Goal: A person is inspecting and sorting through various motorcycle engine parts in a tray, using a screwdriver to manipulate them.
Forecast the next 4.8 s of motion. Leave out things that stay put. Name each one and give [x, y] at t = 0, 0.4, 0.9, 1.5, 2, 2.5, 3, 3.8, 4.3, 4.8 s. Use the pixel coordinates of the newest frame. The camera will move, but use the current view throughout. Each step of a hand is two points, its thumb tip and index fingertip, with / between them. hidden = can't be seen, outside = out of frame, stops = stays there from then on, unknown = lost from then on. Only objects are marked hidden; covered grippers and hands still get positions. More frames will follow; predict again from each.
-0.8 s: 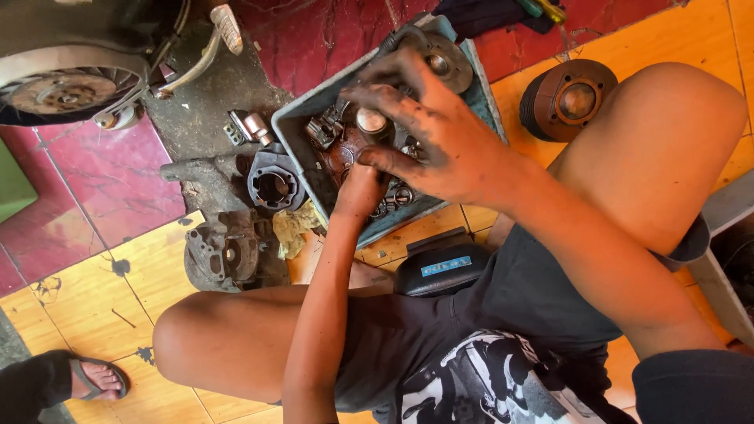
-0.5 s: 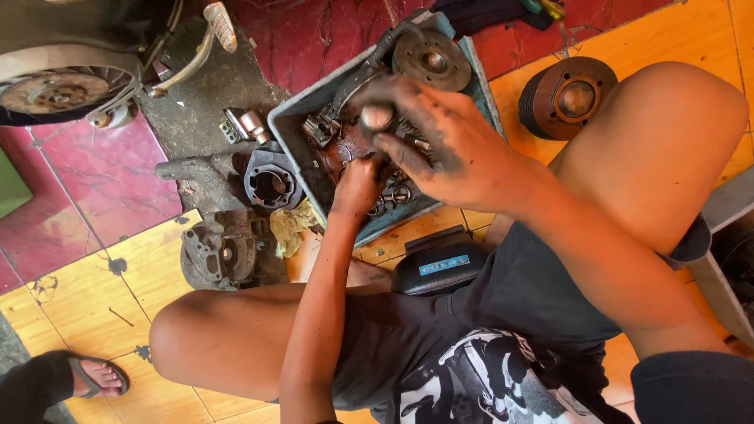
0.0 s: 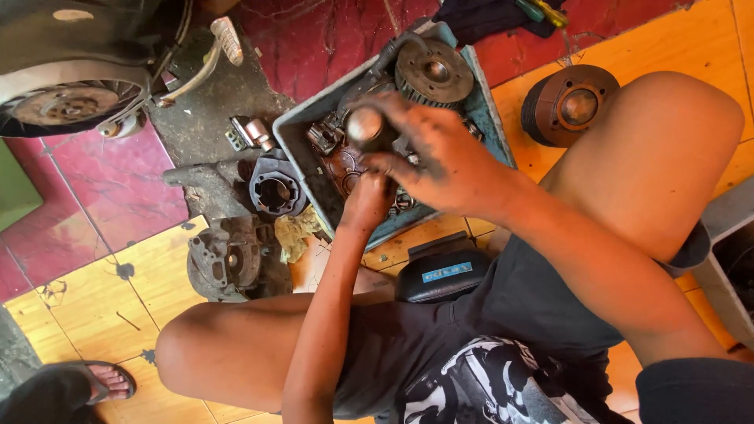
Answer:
long screwdriver with metal-capped handle: [366, 130] [469, 100] [518, 172] [514, 181] [500, 194] [500, 193] [494, 210] [498, 208] [502, 202] [506, 192]
left hand: [386, 187]/[389, 188] [404, 201]/[397, 168] [411, 191]/[406, 171] [402, 187]/[393, 163] [408, 189]/[408, 170] stops
right hand: [363, 165]/[351, 112] [447, 119]/[476, 72] [527, 183]/[522, 143] [563, 214]/[573, 206] [582, 215]/[589, 223] [582, 206]/[570, 212] [581, 240]/[553, 233] [578, 240]/[573, 243] [542, 221]/[564, 232] [581, 204]/[555, 195]

